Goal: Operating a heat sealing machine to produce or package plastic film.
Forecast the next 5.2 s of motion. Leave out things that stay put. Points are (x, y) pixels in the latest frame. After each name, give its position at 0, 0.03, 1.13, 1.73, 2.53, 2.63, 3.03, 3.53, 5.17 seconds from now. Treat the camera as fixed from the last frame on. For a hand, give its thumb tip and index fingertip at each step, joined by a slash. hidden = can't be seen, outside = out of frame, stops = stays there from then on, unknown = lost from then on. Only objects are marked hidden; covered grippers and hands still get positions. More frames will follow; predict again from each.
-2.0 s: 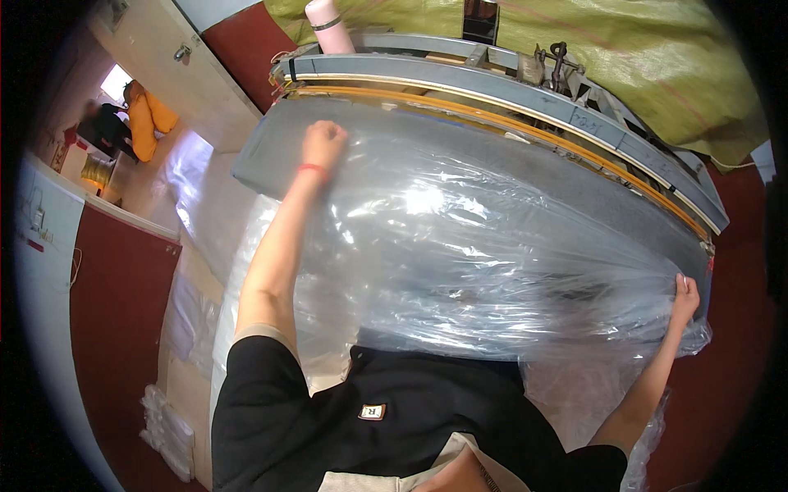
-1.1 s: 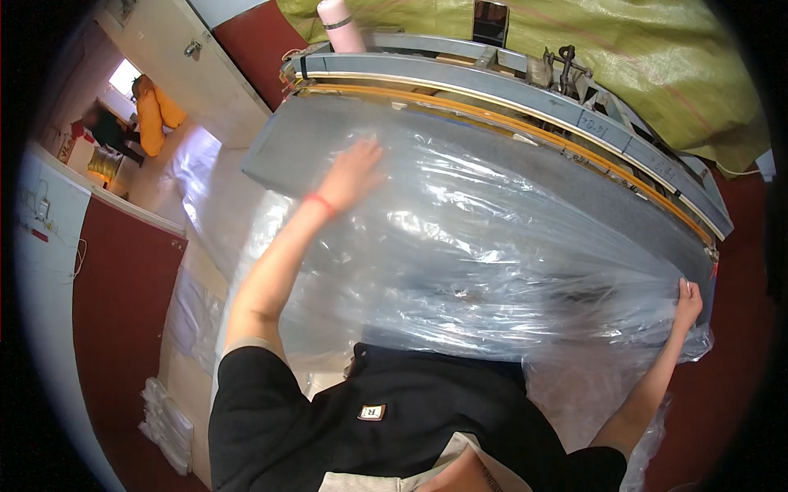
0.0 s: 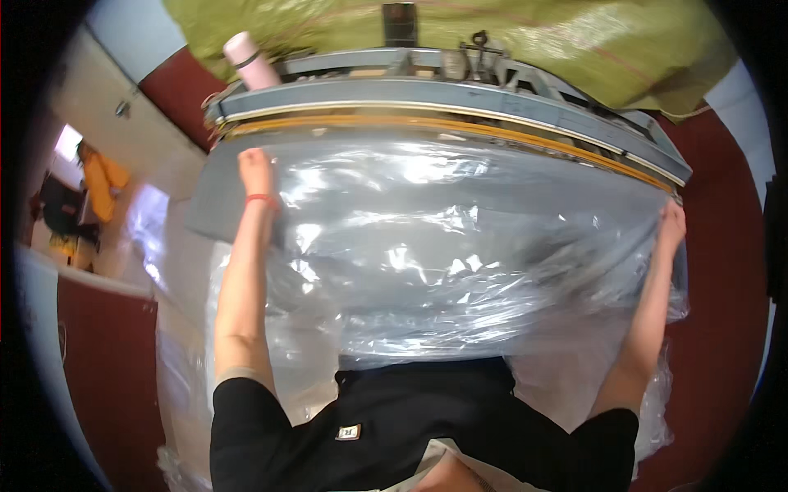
clear plastic film: (443, 252) (438, 251) (457, 246) (446, 289) (384, 288) (393, 285) (402, 292) (363, 320) (410, 316)
left hand: (264, 147)/(268, 153) (263, 141)/(268, 146) (275, 133)/(276, 133) (380, 357)/(384, 348) (294, 237)/(296, 211) (348, 216)/(346, 189) (369, 189)/(363, 190) (349, 220)/(343, 215) (367, 376)/(371, 374)
right hand: (668, 209)/(664, 212) (668, 204)/(665, 206) (678, 206)/(683, 204) (675, 292)/(677, 288) (440, 221)/(441, 174) (430, 216)/(435, 177) (415, 199)/(416, 198) (361, 216)/(366, 214) (637, 184)/(616, 168)

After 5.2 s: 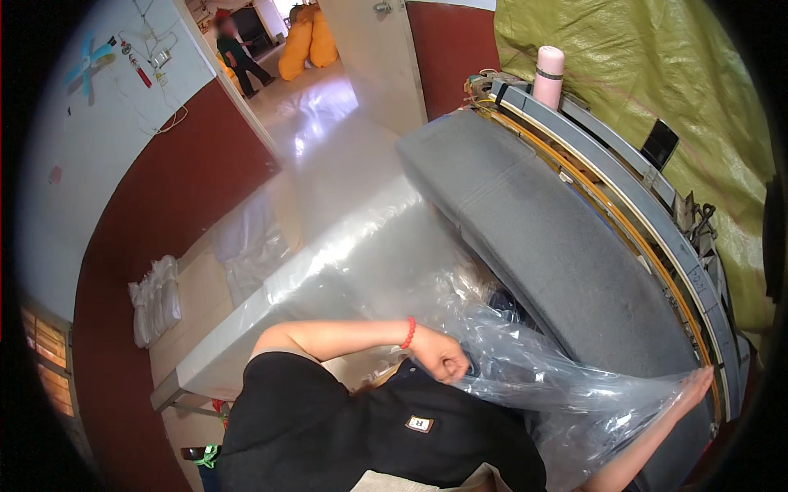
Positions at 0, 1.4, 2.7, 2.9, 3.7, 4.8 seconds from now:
clear plastic film: (517, 363) (526, 304) (590, 419) (600, 423) (564, 351) (540, 335)
left hand: (450, 381)/(452, 382) (441, 147)/(438, 133) (566, 491)/(576, 486) outside (340, 38)/(349, 46) (535, 218)/(540, 199)

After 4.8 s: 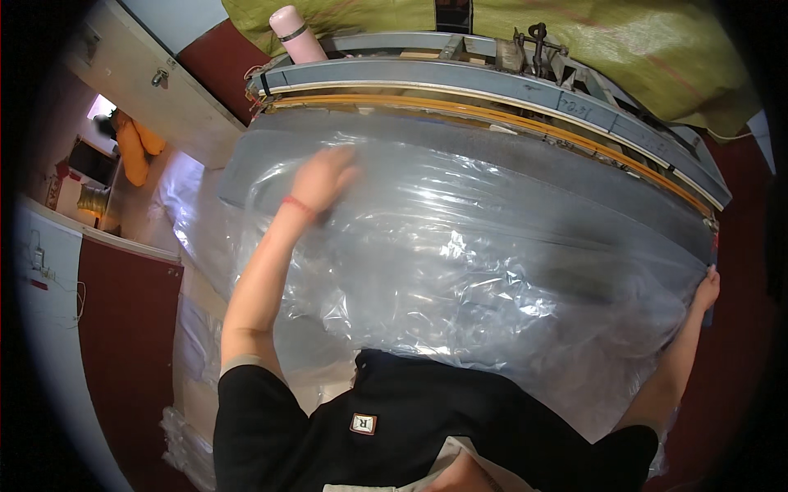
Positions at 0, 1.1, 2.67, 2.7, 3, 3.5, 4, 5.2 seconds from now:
clear plastic film: (449, 264) (527, 256) (465, 266) (455, 269) (415, 297) (472, 322) (428, 252) (578, 305)
left hand: (358, 171)/(353, 150) (317, 95)/(320, 96) (334, 154)/(334, 152) (330, 161)/(330, 158) (297, 201)/(296, 193) (320, 293)/(322, 287) (248, 127)/(242, 117) (576, 446)/(582, 451)
right hand: (713, 265)/(711, 270) (743, 266)/(739, 263) (748, 231)/(751, 225) (739, 206)/(742, 195) (397, 186)/(406, 170) (726, 304)/(724, 307) (723, 289)/(722, 298) (712, 279)/(712, 288)

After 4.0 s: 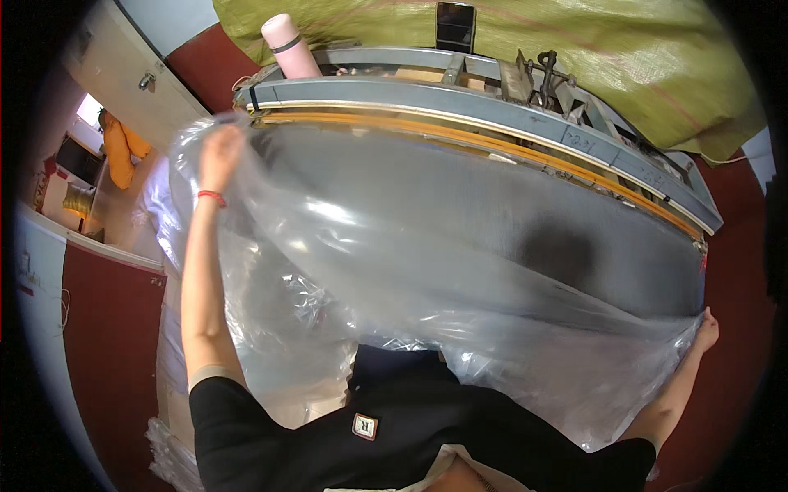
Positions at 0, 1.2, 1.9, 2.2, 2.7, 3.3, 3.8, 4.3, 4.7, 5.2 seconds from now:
clear plastic film: (425, 283) (570, 332) (540, 338) (491, 320) (426, 284) (441, 291) (454, 290) (502, 291) (511, 268) (505, 267)
left hand: (237, 143)/(230, 130) (569, 464)/(574, 467) (392, 335)/(404, 314) (197, 256)/(200, 237) (289, 229)/(315, 200) (315, 209)/(312, 199) (355, 158)/(346, 156) (322, 121)/(319, 124) (291, 117)/(291, 123) (280, 118)/(283, 122)
right hand: (709, 307)/(708, 315) (699, 299)/(699, 307) (697, 292)/(699, 300) (699, 295)/(700, 303) (702, 301)/(700, 310) (701, 298)/(700, 306) (710, 313)/(703, 316) (731, 301)/(723, 299) (693, 229)/(690, 236) (699, 237)/(698, 239)

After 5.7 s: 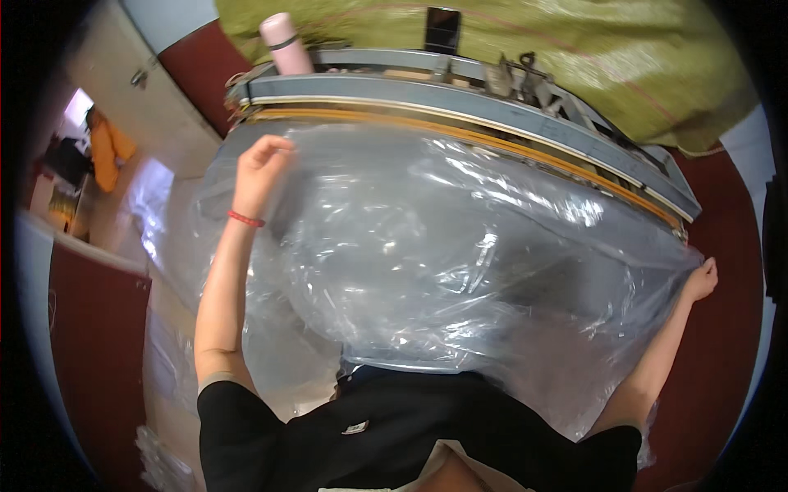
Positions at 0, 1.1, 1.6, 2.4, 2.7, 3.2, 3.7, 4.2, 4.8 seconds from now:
clear plastic film: (443, 258) (405, 318) (404, 259) (518, 293) (556, 297) (502, 304) (516, 304) (467, 303) (441, 290)
left hand: (285, 154)/(288, 150) (215, 273)/(218, 262) (248, 166)/(236, 153) (608, 330)/(614, 313) (612, 357)/(611, 358) (567, 375)/(580, 346) (338, 221)/(352, 194) (328, 254)/(330, 243) (371, 246)/(366, 219)
right hand: (704, 250)/(706, 250) (702, 325)/(702, 321) (680, 287)/(680, 295) (676, 277)/(678, 284) stops

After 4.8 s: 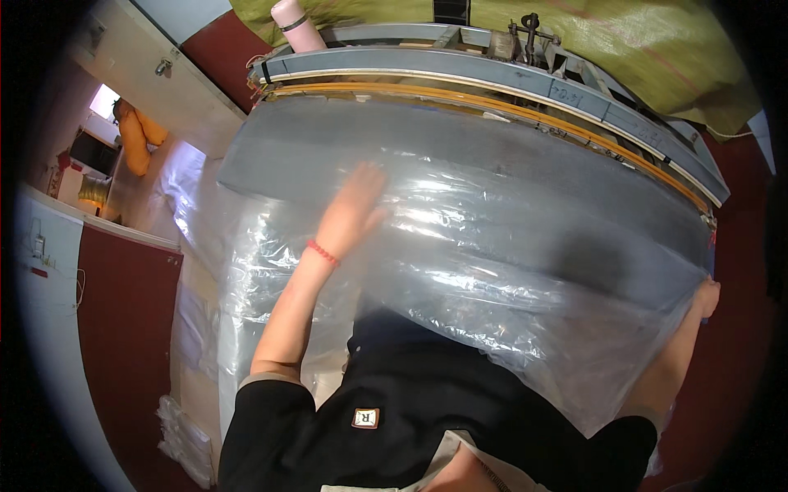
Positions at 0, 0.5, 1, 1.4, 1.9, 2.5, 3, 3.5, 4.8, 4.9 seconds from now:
clear plastic film: (468, 264) (474, 268) (515, 233) (518, 220) (511, 222) (488, 250) (438, 273) (435, 219) (563, 271) (566, 272)
left hand: (383, 206)/(379, 178) (359, 165)/(350, 145) (311, 108)/(313, 111) (311, 87)/(309, 96) (301, 88)/(309, 98) (425, 125)/(425, 137) (419, 168)/(415, 168) (381, 129)/(351, 93) (621, 359)/(625, 336) (599, 383)/(601, 375)
right hand: (713, 276)/(712, 285) (738, 313)/(735, 311) (729, 246)/(723, 251) (699, 206)/(698, 213) (706, 211)/(705, 213) (738, 275)/(745, 273) (455, 179)/(449, 160) (579, 124)/(573, 120) (711, 269)/(707, 276) (711, 269)/(707, 275)

